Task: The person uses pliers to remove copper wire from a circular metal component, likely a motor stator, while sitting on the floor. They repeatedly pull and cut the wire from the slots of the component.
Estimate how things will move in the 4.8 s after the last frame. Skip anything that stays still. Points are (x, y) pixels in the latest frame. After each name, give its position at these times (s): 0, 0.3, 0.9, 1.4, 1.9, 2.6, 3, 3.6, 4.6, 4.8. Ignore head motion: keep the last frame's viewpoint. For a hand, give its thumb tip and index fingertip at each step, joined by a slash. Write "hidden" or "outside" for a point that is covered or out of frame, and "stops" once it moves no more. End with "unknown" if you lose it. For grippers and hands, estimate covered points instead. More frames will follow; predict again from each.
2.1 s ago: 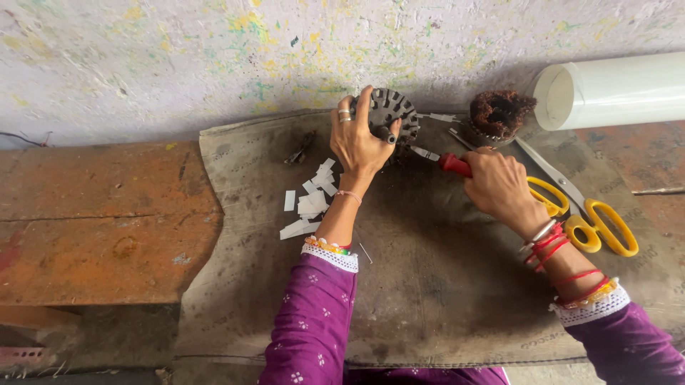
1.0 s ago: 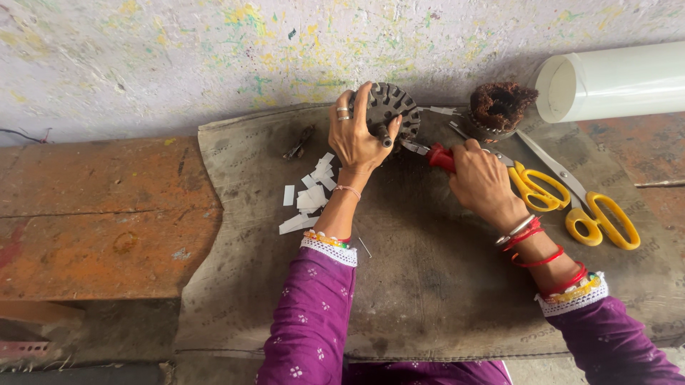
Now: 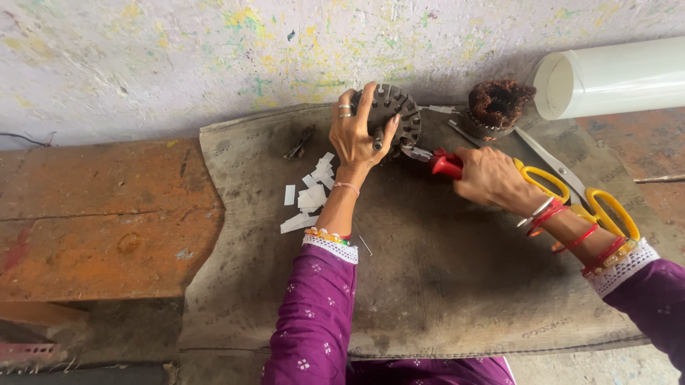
red-handled pliers: (446, 164) (448, 164) (448, 159) (450, 158) (447, 159) (448, 159) (448, 159) (451, 161) (456, 182) (456, 182)
right hand: (465, 177)/(463, 166) (465, 178)/(461, 162) (465, 175)/(467, 153) (468, 174)/(468, 152) (460, 176)/(466, 155) (464, 170)/(468, 158) (467, 171)/(469, 157) (467, 176)/(466, 157) (420, 148)/(452, 157) (410, 148)/(440, 156)

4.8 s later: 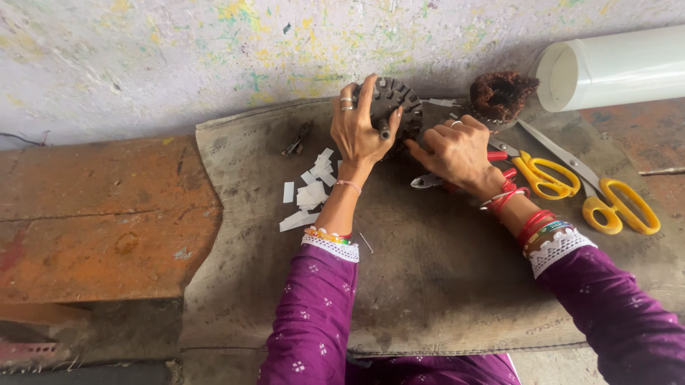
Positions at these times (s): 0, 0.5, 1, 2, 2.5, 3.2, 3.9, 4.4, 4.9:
right hand: (410, 144)/(441, 151) (413, 143)/(445, 153) (411, 142)/(442, 151) (430, 131)/(449, 141) (407, 137)/(435, 142) (423, 125)/(436, 144) (424, 158)/(410, 129) (427, 162)/(409, 133) (430, 159)/(412, 133)

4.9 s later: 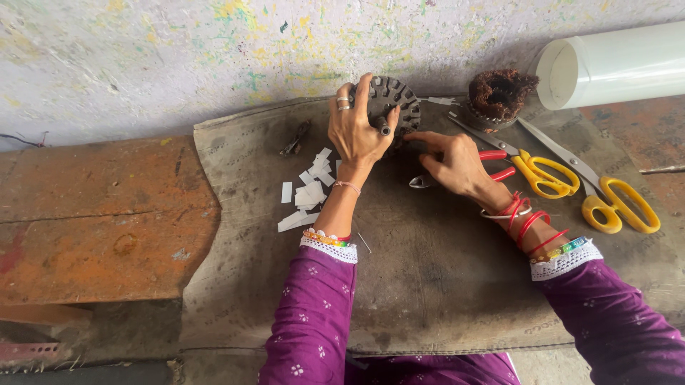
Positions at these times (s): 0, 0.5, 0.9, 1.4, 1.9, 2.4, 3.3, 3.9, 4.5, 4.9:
red-handled pliers: (455, 178) (455, 178) (455, 178) (455, 178) (455, 178) (455, 178) (451, 175) (450, 154) (454, 146) (453, 145)
left hand: (394, 107)/(370, 75) (395, 107)/(370, 75) (396, 108)/(372, 76) (395, 109)/(371, 77) (395, 109)/(371, 77) (395, 110)/(371, 78) (393, 108)/(370, 75) (398, 119)/(361, 75) (394, 131)/(364, 77) (394, 133)/(364, 76)
right hand: (426, 160)/(408, 134) (425, 164)/(406, 135) (420, 170)/(403, 156) (428, 162)/(410, 137) (428, 166)/(405, 141) (424, 164)/(402, 139) (457, 184)/(453, 151) (461, 164)/(475, 156) (474, 154)/(477, 154) (459, 152)/(484, 155)

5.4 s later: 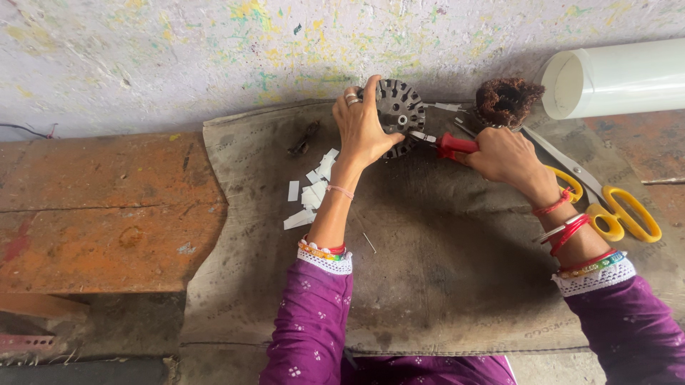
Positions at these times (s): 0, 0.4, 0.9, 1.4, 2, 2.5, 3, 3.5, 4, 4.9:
red-handled pliers: (454, 147) (453, 150) (455, 157) (459, 157) (465, 156) (459, 154) stops
left hand: (403, 137)/(377, 76) (403, 135)/(377, 76) (405, 122)/(379, 76) stops
right hand: (456, 156)/(484, 161) (456, 166)/(474, 163) (469, 182)/(473, 179) (460, 179)/(481, 187) (468, 170)/(495, 174) (463, 169)/(480, 168) (461, 168)/(475, 167) (461, 170)/(476, 168) (457, 168)/(479, 172) (454, 169)/(479, 174)

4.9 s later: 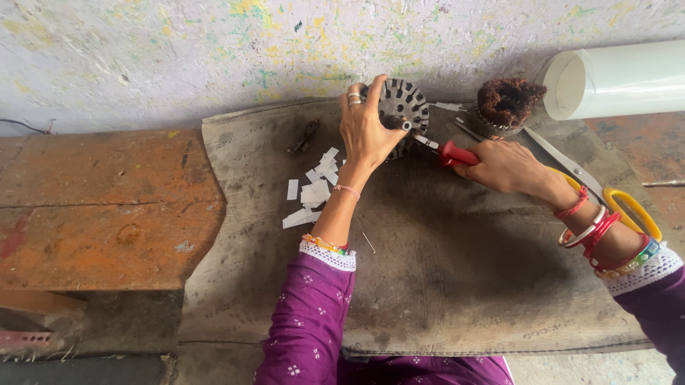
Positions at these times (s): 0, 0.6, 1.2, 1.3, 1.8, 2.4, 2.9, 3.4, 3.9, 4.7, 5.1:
left hand: (404, 123)/(385, 77) (402, 117)/(376, 78) (400, 114)/(380, 79) (400, 115)/(382, 80) (405, 122)/(378, 79) (394, 110)/(364, 80) (390, 112)/(363, 80) (394, 112)/(367, 80) (397, 115)/(373, 81) stops
right hand: (456, 169)/(481, 175) (459, 173)/(472, 179) (474, 178)/(467, 163) (477, 182)/(464, 164) (477, 182)/(474, 166) (467, 165)/(468, 131) (468, 164)/(467, 132) (471, 165)/(469, 139) (470, 165)/(469, 139) (472, 170)/(477, 146) (472, 167)/(479, 151)

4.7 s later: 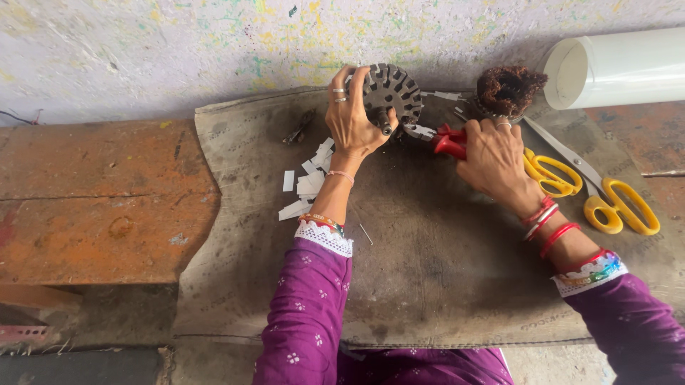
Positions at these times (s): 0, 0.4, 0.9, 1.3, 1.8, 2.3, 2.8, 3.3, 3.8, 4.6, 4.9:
round slotted metal motor stator: (387, 101) (387, 102) (390, 107) (385, 120) (383, 108) (388, 106) stops
red-handled pliers: (449, 142) (450, 142) (452, 146) (451, 168) (450, 158) stops
right hand: (467, 158)/(472, 134) (467, 156)/(474, 139) (451, 156)/(471, 145) (462, 176)/(463, 153) (444, 179)/(463, 137) (416, 129)/(442, 138) (416, 129)/(447, 140) (415, 130)/(448, 142) (412, 127)/(444, 138) (430, 108)/(439, 127) (404, 129)/(436, 130)

